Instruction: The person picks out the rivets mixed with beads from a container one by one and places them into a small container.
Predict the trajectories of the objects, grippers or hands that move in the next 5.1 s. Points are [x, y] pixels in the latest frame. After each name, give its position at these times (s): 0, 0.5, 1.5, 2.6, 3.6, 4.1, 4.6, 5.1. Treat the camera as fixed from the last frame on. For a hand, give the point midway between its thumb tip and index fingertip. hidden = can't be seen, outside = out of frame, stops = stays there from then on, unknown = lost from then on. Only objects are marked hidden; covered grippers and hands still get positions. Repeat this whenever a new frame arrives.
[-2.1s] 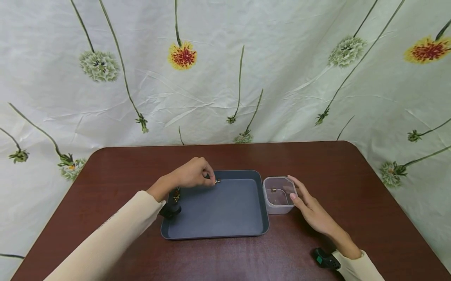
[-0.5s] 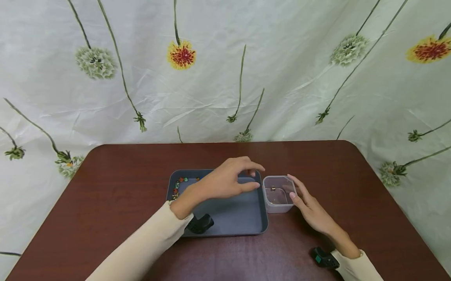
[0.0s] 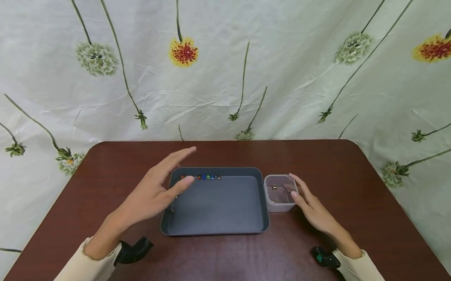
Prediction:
left hand: [185, 165] [152, 188] unknown
right hand: [282, 184] [282, 184] [282, 184] [246, 184] [184, 194] [170, 190] [167, 194] [167, 196]

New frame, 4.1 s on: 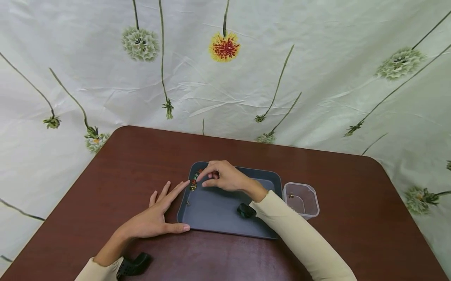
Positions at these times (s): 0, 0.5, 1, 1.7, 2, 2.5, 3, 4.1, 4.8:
small gold rivet: hidden hidden [194, 188] [194, 188] [195, 189] [198, 187] [204, 182] [242, 180] [276, 184]
right hand: [191, 183] [188, 186] [187, 189] [185, 189] [186, 188] [189, 187] [195, 182] [232, 182] [265, 185]

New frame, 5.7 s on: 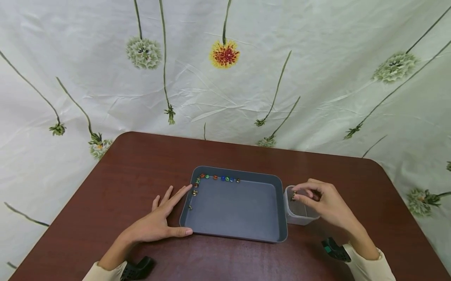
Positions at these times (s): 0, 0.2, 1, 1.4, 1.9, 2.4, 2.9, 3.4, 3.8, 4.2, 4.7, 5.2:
small gold rivet: [294, 193] [296, 193] [300, 192] [301, 207] stops
right hand: [284, 195] [286, 195] [289, 194] [290, 193] [288, 191] [278, 188] [264, 188] [248, 186] [239, 187] [228, 188] [210, 188] [195, 189]

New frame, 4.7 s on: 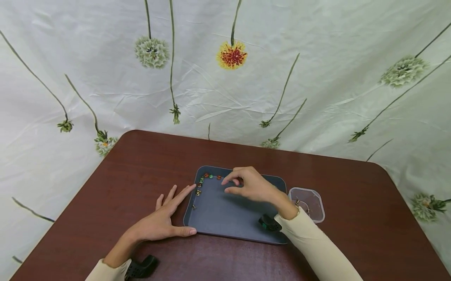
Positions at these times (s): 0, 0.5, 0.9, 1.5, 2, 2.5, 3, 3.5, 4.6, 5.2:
small gold rivet: [199, 190] [199, 190] [199, 190] [199, 190] [200, 192] [202, 190] [206, 187] [215, 182] [240, 179] [262, 178]
right hand: [215, 188] [200, 188] [193, 188] [191, 191] [190, 192] [192, 191] [197, 189] [206, 184] [231, 182] [254, 181]

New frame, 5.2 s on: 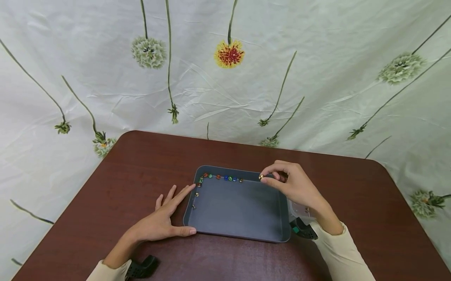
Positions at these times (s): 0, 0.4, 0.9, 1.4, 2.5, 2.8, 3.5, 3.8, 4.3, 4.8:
small gold rivet: [261, 177] [272, 180] [287, 186] [298, 190] [298, 200] [298, 200] hidden hidden hidden hidden
right hand: [253, 180] [263, 184] [278, 189] [288, 193] [292, 191] [288, 190] [269, 190] [258, 190] [241, 191] [231, 192]

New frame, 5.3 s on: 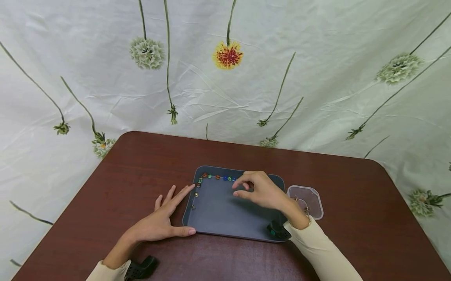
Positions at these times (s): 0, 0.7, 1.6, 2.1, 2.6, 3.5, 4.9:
small gold rivet: [196, 195] [196, 195] [196, 195] [196, 195] [196, 196] [205, 194] [242, 185]
right hand: [224, 192] [210, 191] [191, 190] [188, 194] [187, 196] [195, 194] [234, 186]

